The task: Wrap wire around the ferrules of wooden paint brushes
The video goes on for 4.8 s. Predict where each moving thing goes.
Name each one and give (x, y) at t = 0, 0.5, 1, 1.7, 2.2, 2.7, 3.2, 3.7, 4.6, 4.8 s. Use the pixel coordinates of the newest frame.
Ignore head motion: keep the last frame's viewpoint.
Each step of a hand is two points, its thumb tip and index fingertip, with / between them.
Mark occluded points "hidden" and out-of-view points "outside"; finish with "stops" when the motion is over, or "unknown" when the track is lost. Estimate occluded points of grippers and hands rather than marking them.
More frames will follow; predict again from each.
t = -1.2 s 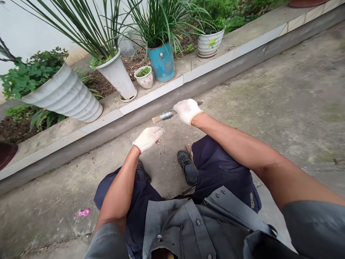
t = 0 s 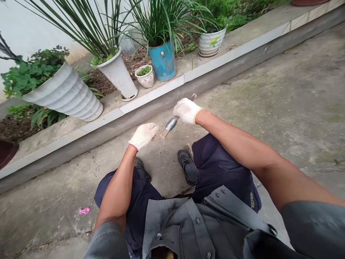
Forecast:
wooden stick with thick silver wire coil: (176, 119) (170, 106) (175, 116) (168, 110) (176, 120) (167, 118) (177, 113) (168, 119) (176, 128) (171, 120)
left hand: (158, 129)/(159, 135) (163, 129)/(167, 131) (159, 129)/(161, 132) (164, 130)/(168, 132) (160, 131)/(161, 137) (161, 125)/(164, 128) (165, 133)/(167, 137) (157, 127)/(157, 132) (158, 128)/(159, 134) (165, 129)/(165, 133)
right hand: (181, 118)/(180, 117) (175, 110)/(176, 109) (178, 113)/(178, 112) (173, 113)/(174, 112) (179, 116)/(180, 116) (171, 124)/(172, 122) (182, 112)/(182, 112) (175, 123)/(174, 123) (185, 126)/(182, 128) (177, 124)/(177, 123)

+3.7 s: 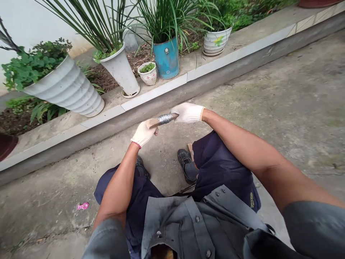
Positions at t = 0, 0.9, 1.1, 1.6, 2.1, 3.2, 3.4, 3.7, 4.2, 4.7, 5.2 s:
wooden stick with thick silver wire coil: (171, 117) (178, 126) (173, 118) (180, 110) (175, 124) (178, 122) (178, 122) (175, 130) (174, 107) (179, 124) (171, 111)
left hand: (159, 125)/(159, 130) (161, 125)/(160, 131) (167, 126)/(167, 131) (171, 131)/(173, 135) (161, 125)/(160, 129) (160, 129)/(157, 135) (160, 129)/(157, 134) (162, 127)/(160, 131) (173, 129)/(175, 131) (163, 130)/(161, 136) (168, 124)/(171, 128)
right hand: (177, 121)/(176, 121) (187, 125)/(184, 127) (180, 122)/(179, 121) (185, 109)/(185, 109) (184, 125)/(182, 126) (185, 123)/(182, 124) (185, 123)/(182, 123) (185, 130)/(183, 130) (180, 111)/(179, 110) (185, 121)/(183, 122) (176, 118)/(177, 116)

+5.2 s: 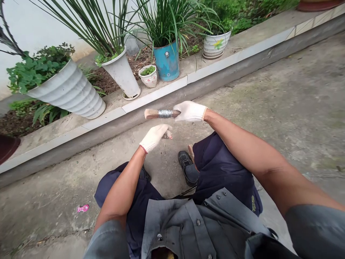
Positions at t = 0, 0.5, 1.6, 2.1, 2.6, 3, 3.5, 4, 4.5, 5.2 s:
wooden stick with thick silver wire coil: (171, 114) (182, 115) (178, 102) (167, 104) (149, 95) (163, 122) (163, 122) (174, 130) (168, 115) (171, 136)
left hand: (168, 126)/(172, 131) (167, 130)/(169, 135) (167, 125)/(169, 128) (149, 117)/(153, 119) (125, 111)/(133, 110) (141, 133)/(142, 137) (157, 134)/(157, 139) (159, 134)/(157, 141) (164, 134)/(167, 138) (162, 136)/(162, 142)
right hand: (176, 120)/(177, 118) (186, 114)/(187, 114) (181, 103)/(181, 101) (167, 105)/(169, 102) (150, 94)/(153, 92) (166, 121)/(166, 120) (168, 128)/(169, 125) (178, 130)/(178, 129) (169, 120)/(174, 118) (174, 144)/(178, 139)

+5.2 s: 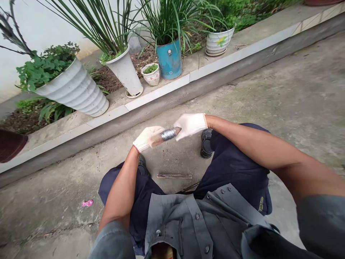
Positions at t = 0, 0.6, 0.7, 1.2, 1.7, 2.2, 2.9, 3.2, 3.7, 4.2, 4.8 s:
wooden stick with thick silver wire coil: (173, 132) (179, 127) (179, 134) (171, 111) (181, 139) (173, 110) (181, 132) (173, 122) (172, 119) (175, 116) (177, 119)
flat wooden stick with little wire: (174, 176) (174, 176) (174, 176) (174, 176) (174, 176) (174, 176) (174, 176) (174, 176) (174, 176) (168, 173) (164, 170)
left hand: (165, 132)/(164, 138) (167, 134)/(164, 141) (166, 135)/(162, 142) (169, 131)/(170, 138) (167, 134)/(164, 140) (169, 132)/(170, 138) (167, 134)/(168, 137) (169, 133)/(170, 138) (172, 149)/(169, 150) unknown
right hand: (176, 139)/(181, 135) (184, 124)/(183, 125) (187, 132)/(185, 133) (175, 118)/(178, 116) (191, 138)/(188, 138) (179, 116)/(180, 114) (190, 136)/(189, 134) (181, 131)/(183, 128) (176, 126)/(179, 124) (178, 125)/(183, 124) (176, 125)/(178, 124)

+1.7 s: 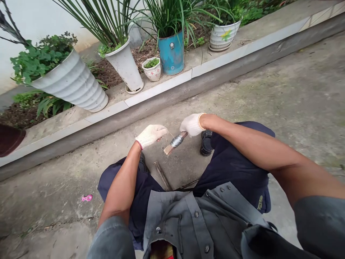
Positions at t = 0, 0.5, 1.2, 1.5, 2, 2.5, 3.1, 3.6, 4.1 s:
wooden stick with thick silver wire coil: (182, 136) (174, 106) (182, 130) (174, 118) (171, 114) (163, 102) (172, 112) (171, 106) (171, 106)
flat wooden stick with little wire: (163, 178) (163, 178) (163, 178) (163, 178) (163, 178) (160, 166) (159, 159) (153, 147) hidden
left hand: (167, 131)/(164, 137) (169, 129)/(170, 136) (168, 132)/(168, 134) (169, 131)/(170, 135) (172, 147)/(168, 147) unknown
right hand: (191, 136)/(189, 136) (179, 113)/(181, 111) (190, 134)/(190, 132) (181, 129)/(183, 126) (176, 123)/(180, 121) (179, 122)/(183, 122) (176, 122)/(178, 121) unknown

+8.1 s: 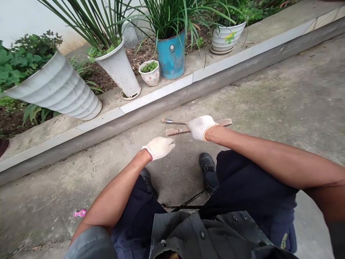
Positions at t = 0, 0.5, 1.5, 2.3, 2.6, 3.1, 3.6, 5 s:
flat wooden stick with little wire: (197, 127) (184, 143) (184, 142) (183, 125) (190, 147) (185, 119) (196, 142) (189, 112)
left hand: (174, 144)/(172, 150) (165, 139)/(164, 142) (167, 138)/(168, 140) (172, 133)/(173, 135) (170, 137)/(167, 139) (172, 134)/(171, 139) (166, 134)/(162, 139) (180, 143)/(172, 150)
right hand: (194, 136)/(193, 133) (184, 152)/(189, 145) (186, 149)/(189, 144) (178, 135)/(188, 131) (190, 155)/(194, 148) (181, 129)/(189, 125) (195, 152)/(196, 146) (185, 120)/(193, 119)

